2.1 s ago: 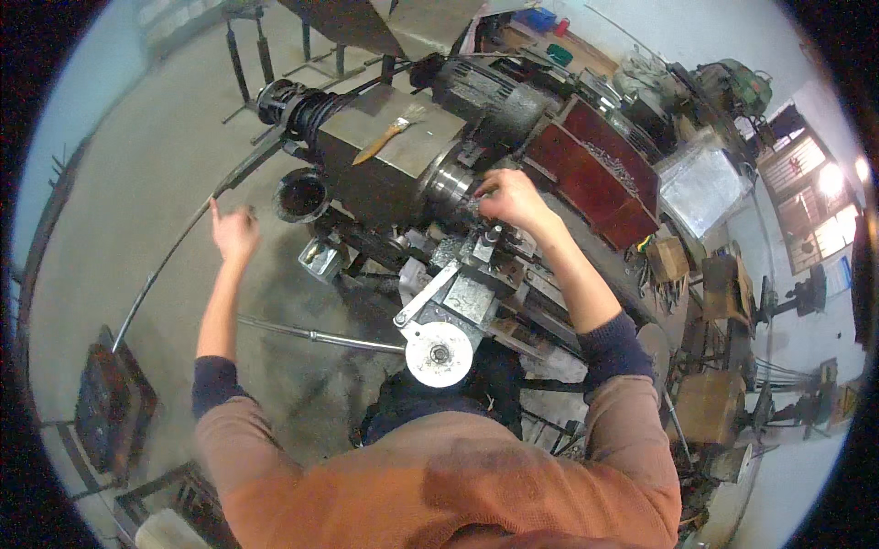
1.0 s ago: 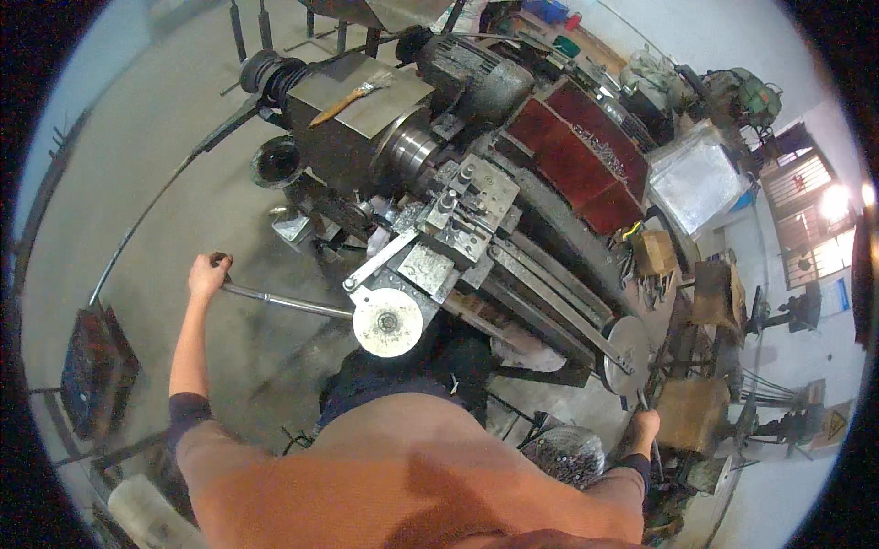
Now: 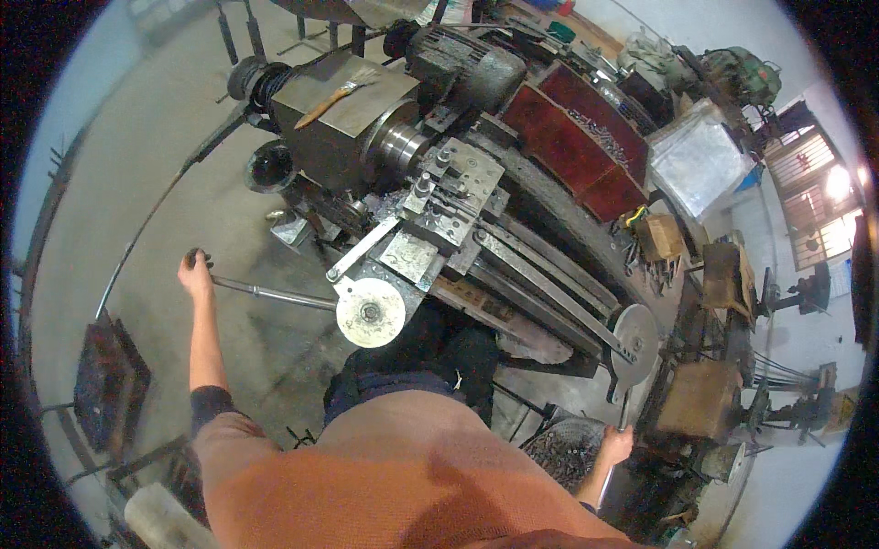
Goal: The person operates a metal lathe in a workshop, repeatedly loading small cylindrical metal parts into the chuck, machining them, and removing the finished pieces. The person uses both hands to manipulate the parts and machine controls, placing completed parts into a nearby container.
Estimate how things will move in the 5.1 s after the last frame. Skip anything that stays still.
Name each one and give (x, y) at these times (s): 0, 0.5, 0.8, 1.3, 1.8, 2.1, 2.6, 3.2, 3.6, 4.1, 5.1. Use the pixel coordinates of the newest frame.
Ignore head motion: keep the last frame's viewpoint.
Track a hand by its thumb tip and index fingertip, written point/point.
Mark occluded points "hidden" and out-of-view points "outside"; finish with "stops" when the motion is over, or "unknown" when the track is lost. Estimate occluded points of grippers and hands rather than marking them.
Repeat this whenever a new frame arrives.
long steel collet lever: (154, 213) (154, 213) (154, 213) (154, 213) (154, 213) (154, 213) (154, 213) (171, 192) (201, 198) (218, 176) (219, 160)
cross-slide lever with white disc: (277, 294) (308, 256) (315, 253) (309, 256) (304, 242) stops
carriage lever with gray disc: (624, 414) (639, 411) (622, 420) (649, 405) (660, 421) stops
steel tool carriage: (445, 203) (455, 191) stops
small cylindrical metal part: (417, 158) (417, 158) (417, 158) (417, 158) (417, 158) (417, 158) (417, 158) (411, 152) (425, 153) (518, 235) hidden
small dark metal sleeve: (194, 255) hidden hidden hidden (263, 214) (268, 219) (278, 227) hidden hidden hidden hidden
left hand: (200, 253)/(201, 251) (269, 193)/(255, 189) (277, 186)/(270, 180) (272, 188)/(266, 179) (267, 220)/(259, 209) (294, 222)/(285, 225) (280, 232)/(278, 226) (164, 222)/(150, 222) (200, 246)/(189, 246) (211, 210)/(209, 210) (196, 211)/(195, 209)
right hand: (614, 427)/(627, 430) (632, 420)/(640, 424) (612, 429)/(620, 436) (644, 408)/(652, 412) (604, 422)/(622, 414) (598, 422)/(606, 413) (640, 323)/(644, 306) (415, 162)/(424, 151) (432, 171)/(431, 153) (511, 282)/(513, 245) (552, 398)/(566, 388)

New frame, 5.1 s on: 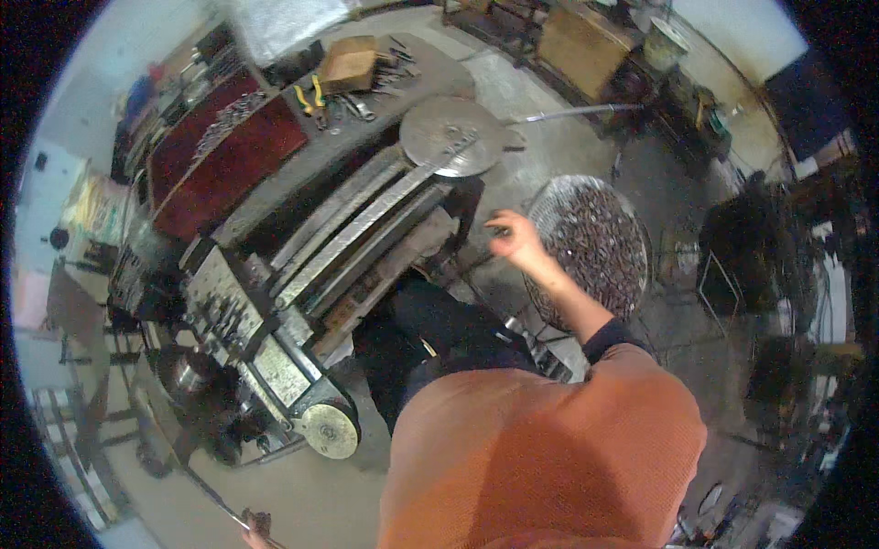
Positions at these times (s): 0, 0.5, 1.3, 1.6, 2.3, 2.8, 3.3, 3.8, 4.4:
long steel collet lever: (213, 494) (208, 494) (246, 531) (246, 531) (246, 531) (250, 529) (236, 540) stops
small cylindrical metal part: hidden (562, 214) (435, 228) (302, 321) (214, 378) (204, 354) stops
small dark metal sleeve: hidden hidden hidden (296, 332) (211, 407) outside (267, 517) (250, 483) (269, 455)
left hand: (254, 517)/(253, 516) (242, 513)/(241, 511) (235, 463)/(218, 452) (304, 332)/(302, 334) (220, 419)/(216, 413) (288, 548)/outside outside (253, 482)/(249, 482) (278, 463)/(270, 462)
right hand: (489, 243)/(483, 223) (563, 226)/(562, 213) (473, 259)/(442, 237) (363, 331)/(314, 328) (236, 358)/(223, 367) (214, 349)/(209, 343) (211, 345)/(208, 337) (224, 340)/(206, 336) (518, 117)/(516, 102)

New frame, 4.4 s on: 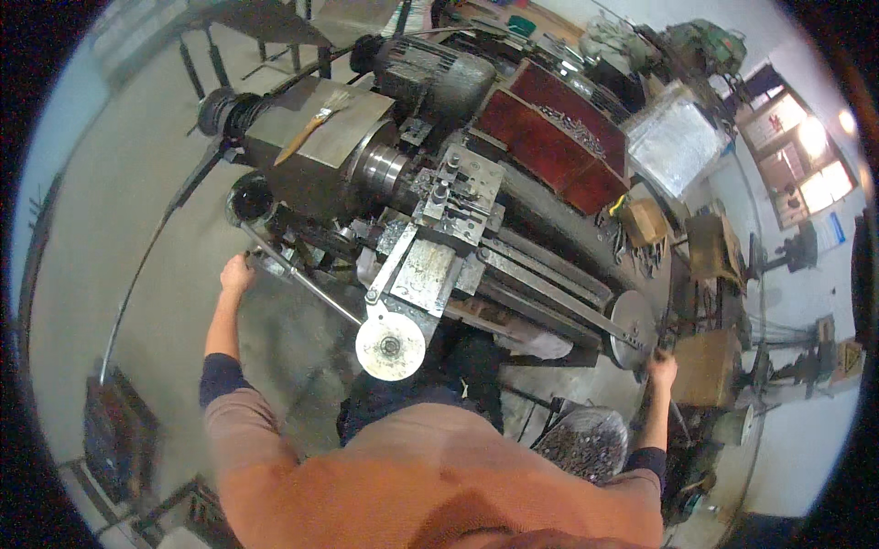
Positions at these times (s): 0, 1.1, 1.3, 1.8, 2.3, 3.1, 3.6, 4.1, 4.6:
cross-slide lever with white disc: (305, 280) (311, 287) (310, 285) (284, 300) (286, 340) stops
carriage lever with gray disc: (669, 390) (632, 405) (630, 404) (654, 400) (630, 405) (664, 381) (670, 388) stops
steel tool carriage: (457, 203) (441, 198) (437, 196) (441, 205) (438, 220) (444, 220) stops
small dark metal sleeve: (250, 258) hidden hidden (204, 260) (196, 322) (218, 264) (236, 259) (254, 254) hidden
left hand: (247, 271)/(242, 261) (262, 222)/(260, 224) (261, 221)/(261, 225) (218, 262)/(213, 258) (205, 318)/(200, 314) (226, 271)/(217, 269) (277, 255)/(270, 256) (259, 258)/(253, 250) (145, 299)/(138, 305)
right hand: (649, 358)/(657, 350) (620, 408)/(628, 413) (618, 407)/(628, 411) (645, 389)/(651, 392) (623, 411)/(627, 416) (655, 380)/(668, 377) (605, 402)/(611, 396) (606, 282)/(613, 262) (406, 178)/(410, 172)

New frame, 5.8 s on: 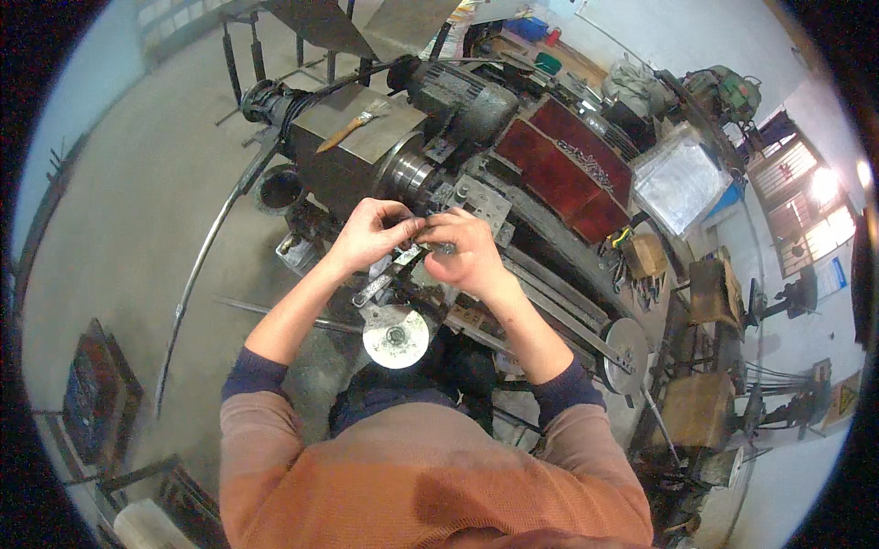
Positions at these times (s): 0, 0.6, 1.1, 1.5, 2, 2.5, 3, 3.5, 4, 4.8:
long steel collet lever: (213, 233) (205, 240) (170, 211) (175, 190) (188, 202) stops
cross-slide lever with white disc: (316, 321) (316, 321) (316, 321) (316, 321) (316, 321) (316, 321) (296, 319) (297, 317) (301, 308) (326, 279)
carriage lever with gray disc: (659, 423) (659, 423) (659, 423) (659, 423) (659, 423) (656, 409) (632, 429) (620, 427) (639, 417) (627, 423)
steel tool carriage: (477, 213) (477, 213) (477, 213) (477, 213) (477, 213) (477, 213) (465, 227) (464, 227) (465, 228) (473, 214)
small cylindrical metal part: (419, 225) (430, 184) (440, 187) (432, 180) (434, 188) stops
small dark metal sleeve: (401, 221) (171, 261) (166, 226) (164, 205) (195, 229) (229, 253) (216, 283) (212, 268) hidden hidden
left hand: (421, 222)/(416, 227) (181, 260)/(175, 256) (147, 245)/(146, 242) (167, 213)/(163, 206) (279, 248)/(275, 242) (236, 258)/(234, 254) (223, 280)/(222, 282) (219, 266)/(218, 264) (236, 263)/(240, 264) (286, 218)/(290, 221)
right hand: (432, 257)/(425, 237) (432, 191)/(436, 187) (438, 192)/(442, 187) (434, 188)/(440, 186) (566, 254)/(564, 236) (645, 398)/(656, 389) (623, 434)/(633, 433) (612, 440)/(618, 440) (633, 425)/(642, 429) (618, 435)/(626, 439)

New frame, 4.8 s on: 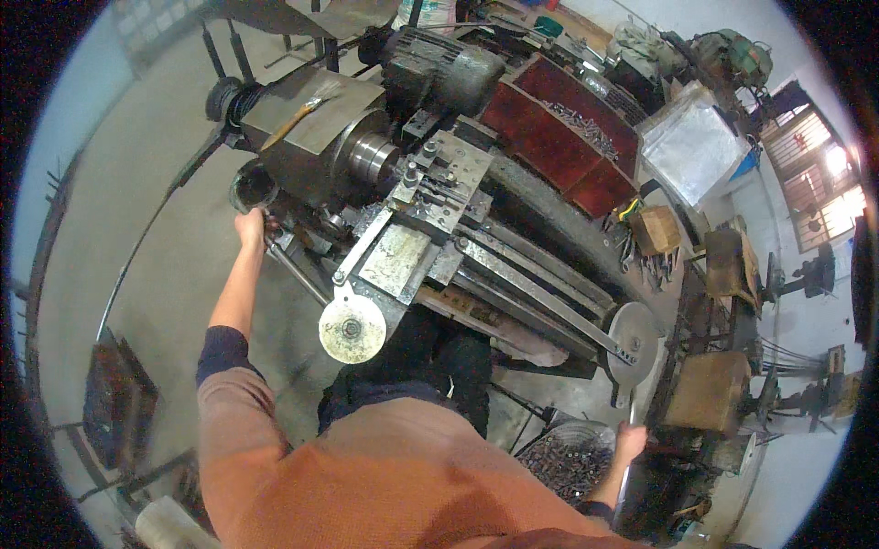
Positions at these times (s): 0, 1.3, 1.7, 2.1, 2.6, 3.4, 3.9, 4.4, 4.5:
long steel collet lever: (154, 220) (154, 220) (154, 220) (151, 215) (166, 221) (190, 215) (199, 216) stops
carriage lever with gray disc: (632, 414) (660, 427) stops
small cylindrical metal part: (392, 163) (392, 163) (392, 163) (381, 158) (375, 155) (566, 195) hidden hidden hidden
left hand: (262, 208)/(266, 210) (271, 242)/(265, 237) (262, 249)/(261, 248) (144, 250)/(129, 235) (162, 271)/(145, 268) (187, 253)/(190, 246) (275, 224)/(278, 212) (322, 233)/(326, 225) (318, 232)/(321, 224)
right hand: (623, 426)/(632, 431) (598, 413)/(608, 401) (579, 281)/(588, 254) (385, 174)/(395, 163) (380, 180)/(387, 166) (553, 224)/(563, 196) (609, 441)/(615, 437) (579, 438)/(586, 442) (581, 435)/(589, 436)

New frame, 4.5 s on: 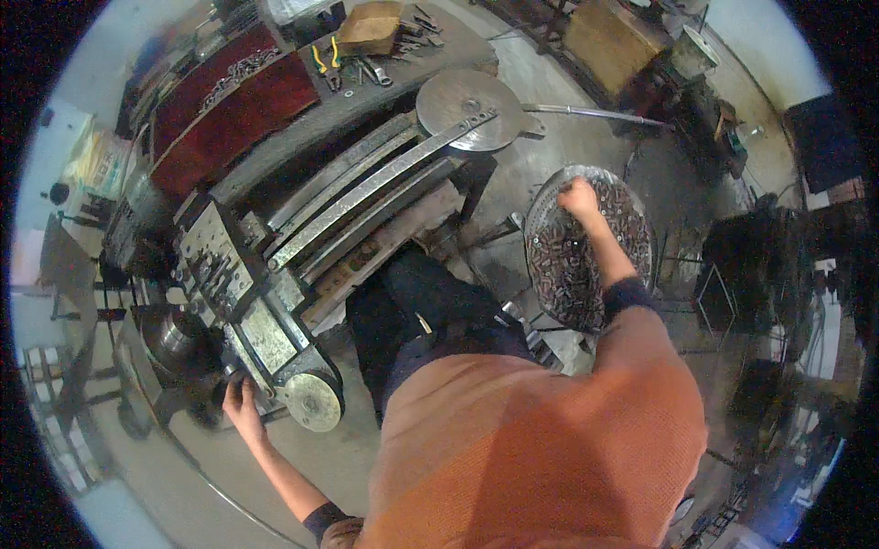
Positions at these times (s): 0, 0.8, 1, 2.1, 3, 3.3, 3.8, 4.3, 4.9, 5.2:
long steel collet lever: (209, 483) (209, 483) (209, 483) (215, 513) stops
cross-slide lever with white disc: (257, 421) (257, 421) (257, 421) (257, 421) (257, 421) (257, 421) (270, 408) (269, 411) (263, 417) (299, 450)
carriage lever with gray disc: (595, 114) (595, 114) (595, 114) (595, 114) (595, 114) (565, 102) (587, 135) (576, 155) (585, 121) (585, 133)
steel tool carriage: (216, 268) (216, 268) (216, 268) (216, 268) (216, 268) (216, 268) (219, 276) (215, 283) (217, 279) (218, 303)
small cylindrical metal part: (562, 194) (265, 327) (231, 344) (199, 300) (200, 300) (200, 300) hidden hidden hidden hidden
small dark metal sleeve: hidden (256, 349) (225, 366) hidden hidden (254, 439) hidden hidden hidden (278, 498)
left hand: (244, 384)/(240, 377) (261, 342)/(266, 347) (228, 368)/(237, 363) (236, 533)/(234, 531) (255, 416)/(249, 413) (255, 435)/(251, 435) (217, 407)/(220, 409) (219, 411)/(222, 412) (220, 427)/(221, 429) (275, 484)/(275, 487)
right hand: (559, 198)/(566, 189) (307, 339)/(272, 347) (264, 347)/(237, 359) (205, 311)/(201, 303) (344, 164)/(321, 154) (541, 105)/(535, 89) (587, 143)/(598, 139) (582, 172)/(592, 167) (582, 128)/(595, 123) (587, 141)/(599, 137)

